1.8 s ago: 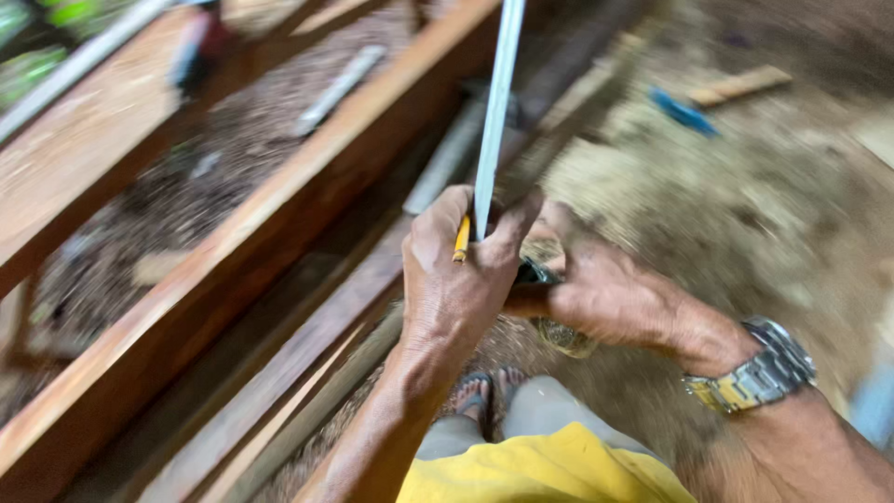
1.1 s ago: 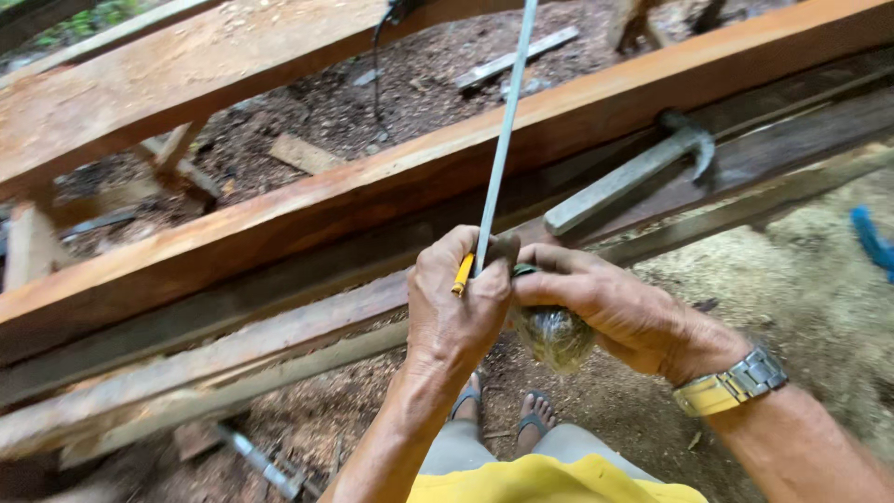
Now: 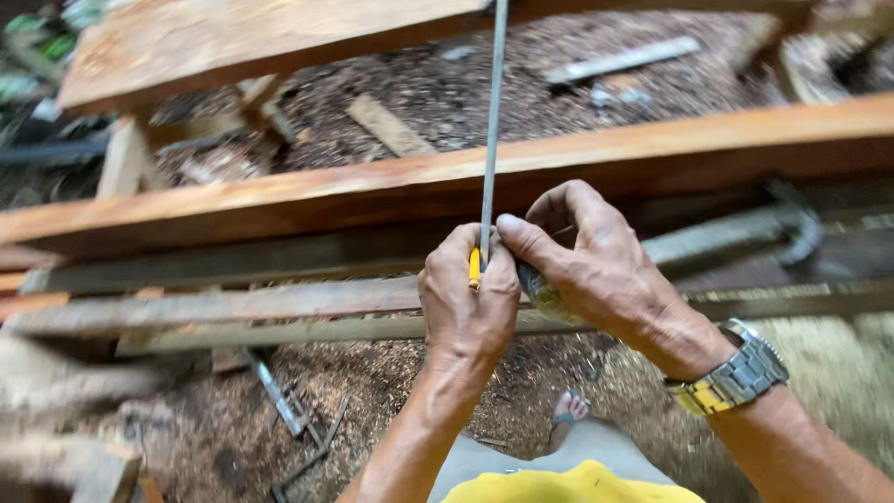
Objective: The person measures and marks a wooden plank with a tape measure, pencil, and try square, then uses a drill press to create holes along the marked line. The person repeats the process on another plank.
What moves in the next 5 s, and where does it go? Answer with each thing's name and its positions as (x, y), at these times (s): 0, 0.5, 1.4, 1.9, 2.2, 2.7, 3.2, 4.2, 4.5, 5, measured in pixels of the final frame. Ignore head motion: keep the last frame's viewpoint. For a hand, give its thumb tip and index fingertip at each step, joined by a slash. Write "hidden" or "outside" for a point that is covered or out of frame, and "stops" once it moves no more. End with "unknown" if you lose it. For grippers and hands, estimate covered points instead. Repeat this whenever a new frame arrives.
yellow pencil: (474, 268) (189, 315) outside outside outside outside outside outside outside (57, 277)
metal try square: (493, 126) outside outside outside outside outside outside outside outside outside
tape measure with green blade: (545, 289) (228, 301) (71, 233) (66, 206) (55, 211) (46, 212) stops
left hand: (501, 231)/(501, 242) (189, 273)/(212, 287) outside outside outside outside outside outside outside (62, 277)/(63, 288)
right hand: (506, 223)/(531, 220) (165, 281)/(207, 276) (59, 238)/(97, 239) (68, 215)/(99, 216) (47, 216)/(78, 216) (21, 211)/(50, 209) (21, 211)/(50, 209) (29, 215)/(55, 211) stops

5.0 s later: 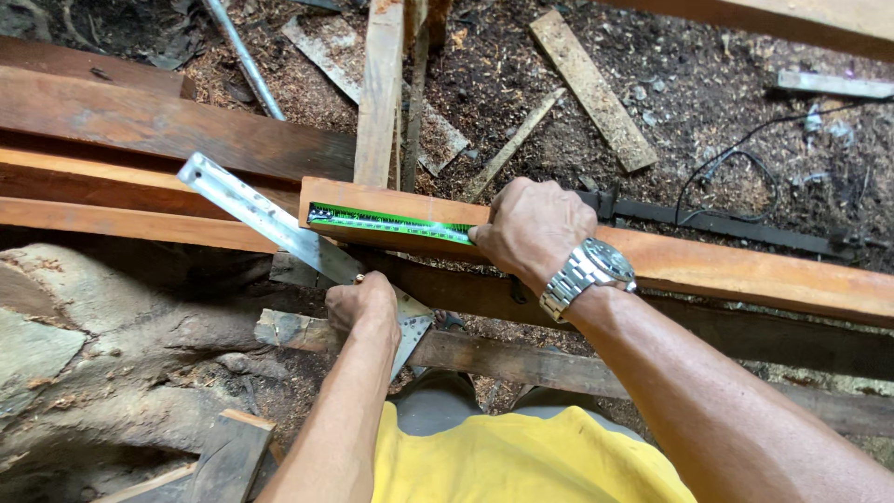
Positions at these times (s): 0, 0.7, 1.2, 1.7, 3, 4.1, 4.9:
yellow pencil: (359, 278) (366, 303) (395, 261) (404, 230) (305, 265) (319, 261) (296, 277)
metal try square: (319, 253) (357, 285) stops
left hand: (375, 284)/(363, 295) (371, 299)/(363, 313) (421, 230)/(415, 220) (431, 218)/(432, 220) (332, 222)/(330, 239) (344, 222)/(341, 230) (309, 244)/(319, 247)
right hand: (471, 231)/(504, 226) (472, 233)/(511, 236) (470, 233)/(511, 234) (472, 233)/(513, 229) (470, 231)/(510, 234) (472, 236)/(515, 238) (482, 210)/(491, 228)

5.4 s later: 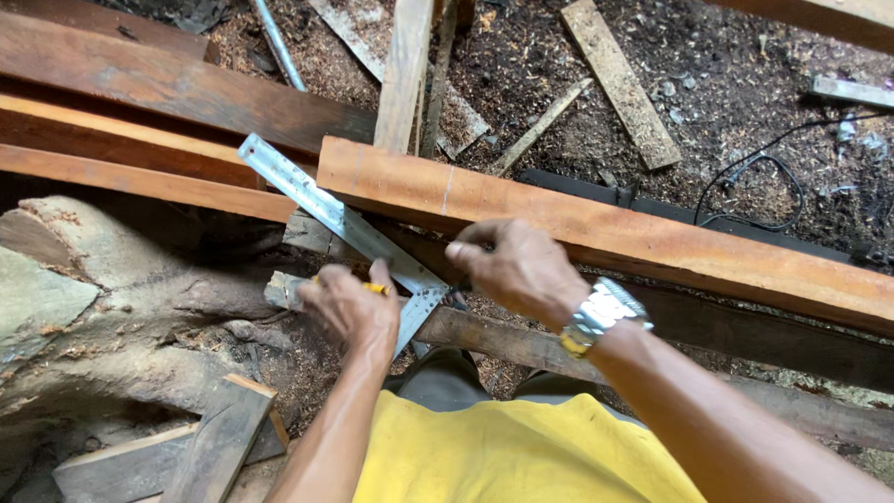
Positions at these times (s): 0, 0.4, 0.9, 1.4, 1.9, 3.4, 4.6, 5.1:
yellow pencil: (369, 288) (389, 262) (350, 242) (372, 274) (430, 271) (442, 254) (444, 226) (443, 218)
metal try square: (363, 235) (358, 240) (344, 248) (370, 312) (486, 303) (497, 297) (472, 290) (463, 300)
tape measure with green blade: (478, 265) hidden hidden hidden (629, 214) (565, 179) (547, 170) (547, 165)
left hand: (383, 270)/(353, 288) (402, 263)/(348, 274) (376, 230)/(365, 251) (396, 230)/(419, 265) (443, 238)/(430, 260) (456, 216)/(446, 222) (458, 202)/(451, 198) (453, 197)/(451, 196)
right hand: (450, 249)/(460, 250) (443, 264)/(454, 276) (438, 283)/(453, 288) (508, 224)/(511, 208) (558, 179)/(553, 188) (511, 186)/(529, 164) (511, 182)/(526, 150) (516, 175)/(525, 153)

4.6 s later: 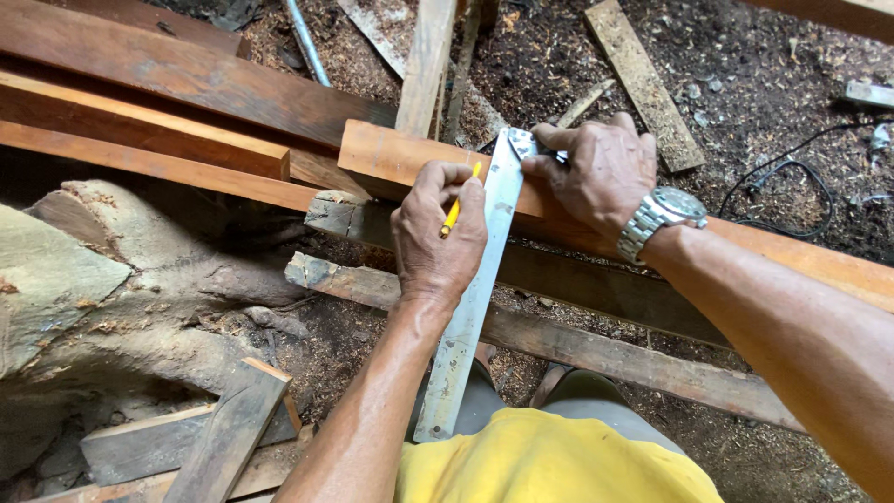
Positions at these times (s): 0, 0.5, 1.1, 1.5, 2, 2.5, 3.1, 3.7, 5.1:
yellow pencil: (458, 204) (458, 197) (466, 232) (473, 193) (434, 191) (430, 190) (431, 214) (356, 196) (326, 190)
metal try square: (482, 258) (480, 266) (491, 251) (484, 273) (485, 261) (483, 260) (485, 259) (412, 240) (399, 240)
tape measure with green blade: (562, 156) (562, 152) (566, 155) (563, 156) (562, 158) (560, 160) (564, 158) (484, 135) (478, 135)
left hand: (472, 180)/(466, 178) (468, 176)/(467, 176) (475, 209)/(466, 203) (476, 175)/(480, 181) (444, 174)/(445, 203) (436, 176)/(439, 195) (438, 190)/(446, 207) (359, 170)/(361, 170) (340, 177)/(355, 201)
right hand: (526, 167)/(542, 138) (530, 161)/(540, 141) (529, 162)/(542, 139) (530, 162)/(544, 141) (526, 174)/(541, 144) (521, 170)/(538, 135) (526, 168)/(545, 137) (449, 140)/(467, 116) (441, 141)/(454, 118)

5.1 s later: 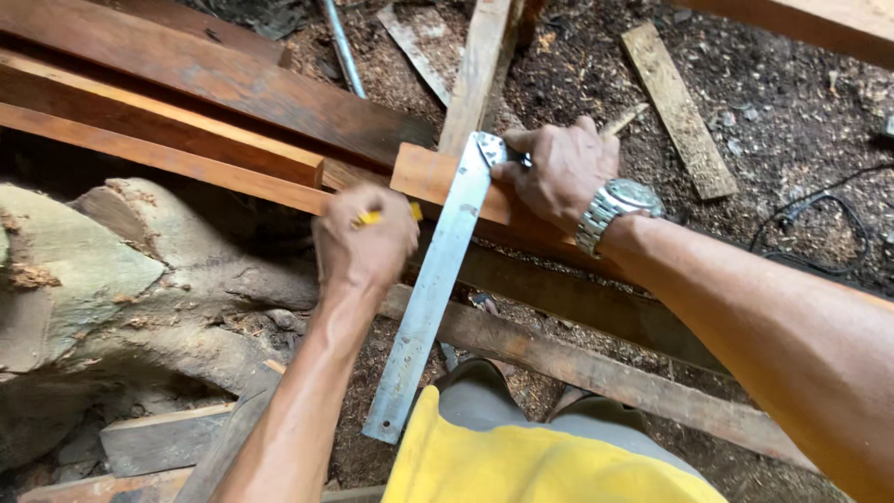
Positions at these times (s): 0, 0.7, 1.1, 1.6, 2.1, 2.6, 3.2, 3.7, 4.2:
yellow pencil: (380, 215) (400, 208) (387, 208) (372, 222) (515, 335) outside outside outside outside
metal try square: (441, 263) (467, 309) (462, 335) (472, 342) (508, 349) outside outside outside outside
tape measure with green blade: (527, 162) (602, 280) (655, 363) (678, 382) (879, 461) outside outside outside outside
left hand: (394, 202)/(407, 227) (411, 182)/(423, 192) (406, 179)/(419, 192) (370, 178)/(383, 184) (552, 291)/(526, 315) outside outside outside outside
right hand: (490, 167)/(502, 143) (549, 285)/(567, 275) (541, 337)/(548, 338) (551, 341)/(555, 343) (649, 323)/(635, 335) outside outside outside outside

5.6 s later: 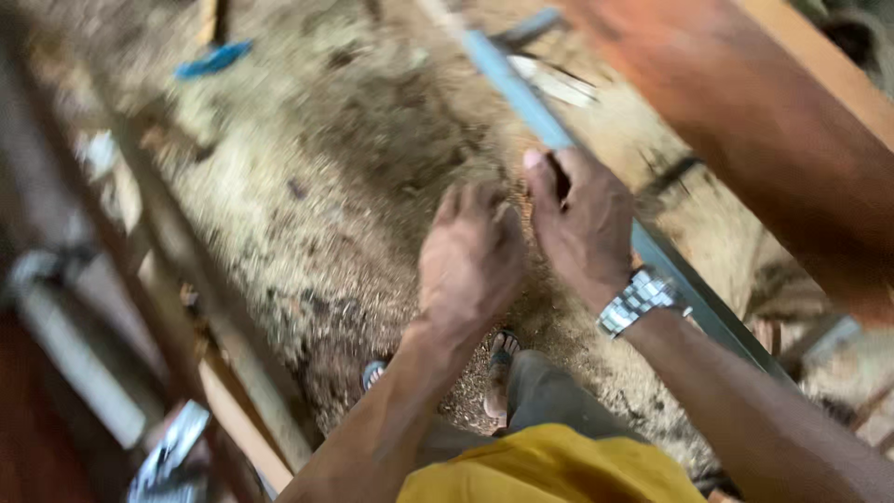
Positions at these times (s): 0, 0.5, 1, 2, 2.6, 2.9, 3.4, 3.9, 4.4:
wide reddish-brown wooden plank: (747, 119) outside outside outside outside outside outside (709, 12) (689, 7)
left hand: (507, 205)/(500, 185) (850, 109)/outside (816, 106)/(824, 28) (714, 20)/(658, 30) (696, 67)/(642, 59) (696, 81)/(652, 63) (717, 72)/(664, 67) (707, 13)/(692, 10) outside/(522, 43)
right hand: (534, 155)/(547, 188) outside (839, 116)/outside (723, 33)/(754, 112) (791, 93)/(818, 126) (801, 153)/(828, 200) (822, 169)/(807, 210) (829, 159)/(807, 198) (856, 148)/(813, 187)

